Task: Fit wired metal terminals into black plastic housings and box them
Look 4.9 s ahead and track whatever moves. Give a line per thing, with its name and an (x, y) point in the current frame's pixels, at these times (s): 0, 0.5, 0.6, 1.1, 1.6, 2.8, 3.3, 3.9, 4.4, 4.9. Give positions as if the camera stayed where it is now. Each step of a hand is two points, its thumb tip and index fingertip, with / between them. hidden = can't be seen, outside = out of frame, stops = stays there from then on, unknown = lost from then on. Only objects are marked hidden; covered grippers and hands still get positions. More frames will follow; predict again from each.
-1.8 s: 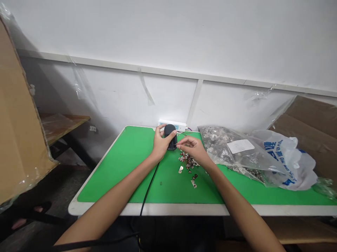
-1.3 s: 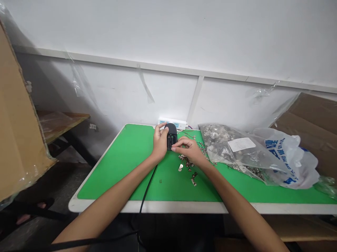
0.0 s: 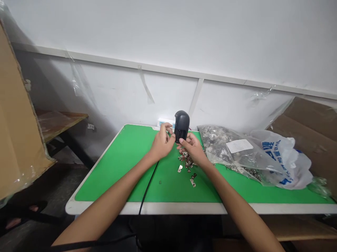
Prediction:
black plastic housing: (182, 126) (182, 127) (182, 127) (182, 127) (191, 137) (191, 138) (185, 138) (175, 128) (169, 129) (177, 137)
wired metal terminal: hidden hidden hidden hidden hidden hidden hidden hidden (185, 143) (191, 130)
left hand: (175, 135)/(174, 127) (180, 146)/(177, 145) (180, 146)/(178, 144) (180, 145)/(180, 143) (188, 155)/(189, 152) (191, 156)/(191, 153) (184, 135)/(184, 142) (173, 124)/(179, 133) (163, 125)/(175, 129) (173, 131)/(182, 137)
right hand: (179, 139)/(182, 139) (180, 139)/(182, 137) (180, 139)/(182, 137) (180, 139)/(181, 138) (188, 131)/(179, 136) (187, 132)/(181, 140) (183, 135)/(175, 140) (184, 161)/(183, 161) (185, 144)/(185, 144) (193, 128)/(195, 130)

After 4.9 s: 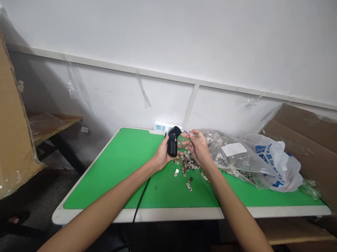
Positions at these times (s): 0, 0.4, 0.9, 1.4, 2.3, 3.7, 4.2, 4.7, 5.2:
black plastic housing: (173, 141) (175, 142) (175, 142) (174, 142) (176, 143) (186, 141) (183, 143) (179, 141) (177, 144)
wired metal terminal: (187, 134) (184, 134) (181, 137) (181, 137) (180, 141) hidden hidden hidden hidden
left hand: (170, 135)/(179, 141) (171, 136)/(181, 142) (172, 135)/(180, 142) (171, 135)/(180, 142) (174, 136)/(184, 145) (183, 151)/(184, 134) (183, 153)/(183, 138) (182, 150)/(178, 135) (179, 151)/(178, 137)
right hand: (190, 132)/(191, 134) (186, 135)/(187, 135) (181, 138)/(183, 138) (179, 143)/(178, 140) (178, 144)/(181, 140) (185, 138)/(186, 138) (182, 142)/(184, 141) (183, 138)/(183, 142) (179, 140)/(181, 144)

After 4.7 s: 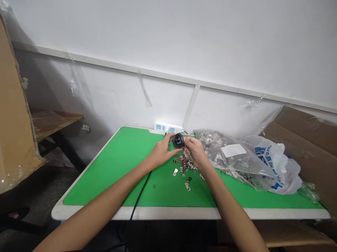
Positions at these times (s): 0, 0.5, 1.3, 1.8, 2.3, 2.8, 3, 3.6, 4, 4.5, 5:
left hand: (182, 150)/(178, 135) (178, 151)/(178, 137) (184, 153)/(182, 139) (183, 152)/(180, 141) (178, 150)/(178, 136) (177, 151)/(177, 137) (175, 151)/(177, 138) (178, 144)/(177, 132) (182, 144)/(176, 141) (177, 140)/(175, 143) (177, 135)/(174, 147)
right hand: (182, 138)/(182, 141) (179, 139)/(181, 144) (182, 144)/(183, 141) (181, 142)/(183, 142) (178, 140)/(180, 142) (180, 139)/(187, 133) (179, 139)/(184, 135) (201, 131)/(185, 132) (190, 133)/(183, 137) (189, 134)/(181, 139) (187, 134)/(183, 144)

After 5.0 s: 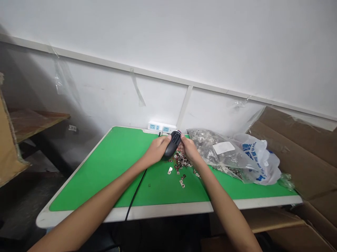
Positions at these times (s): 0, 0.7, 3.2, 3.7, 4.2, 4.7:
black plastic housing: hidden hidden hidden hidden outside (191, 148)
left hand: (171, 134)/(168, 146) (174, 148)/(171, 134) unknown
right hand: (180, 133)/(177, 143) (182, 132)/(176, 143) outside outside/(254, 247) outside (199, 143)/(198, 143)

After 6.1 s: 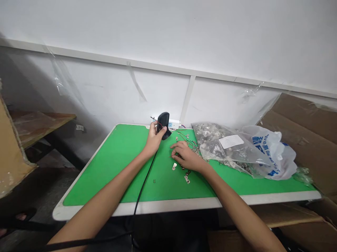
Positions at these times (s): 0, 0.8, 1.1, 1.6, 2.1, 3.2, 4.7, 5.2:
black plastic housing: (164, 125) (172, 137) (172, 137) (171, 138) (179, 138) (179, 144) (184, 142) (184, 143)
left hand: (168, 127)/(161, 124) (181, 140)/(177, 136) (182, 141)/(176, 139) (180, 140)/(178, 139) (179, 141)/(181, 132) (181, 151)/(181, 138) (184, 149)/(184, 135) (185, 151)/(185, 136)
right hand: (173, 156)/(172, 158) (187, 135)/(188, 135) (187, 135)/(188, 135) (183, 139)/(182, 139) (183, 137)/(185, 137) (183, 139)/(184, 140) (186, 139)/(185, 138) (186, 141)/(186, 139)

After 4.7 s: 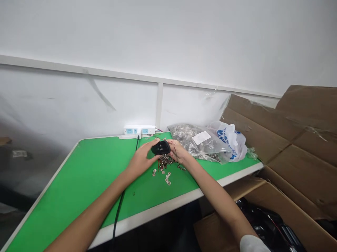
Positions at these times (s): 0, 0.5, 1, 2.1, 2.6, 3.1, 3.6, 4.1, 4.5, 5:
black plastic housing: (161, 148) (161, 149) (155, 152) (153, 152) (160, 147) (159, 150) (158, 150) (158, 149) (154, 148) (155, 148)
wired metal terminal: hidden hidden (159, 147) (156, 149) hidden hidden hidden (162, 145) (158, 146) (165, 134)
left hand: (162, 155)/(160, 141) (162, 157)/(161, 142) (160, 156)/(156, 145) (156, 155)/(156, 147) (162, 156)/(158, 139) (160, 156)/(159, 142) (160, 157)/(158, 143) (157, 155)/(157, 141) (159, 153)/(155, 141) (152, 148)/(161, 145)
right hand: (162, 146)/(162, 144) (162, 147)/(163, 145) (158, 147)/(159, 147) (156, 149)/(156, 152) (161, 145)/(162, 147) (159, 145)/(160, 147) (158, 147)/(160, 148) (158, 145)/(159, 146) (156, 145)/(158, 147) (168, 139)/(169, 135)

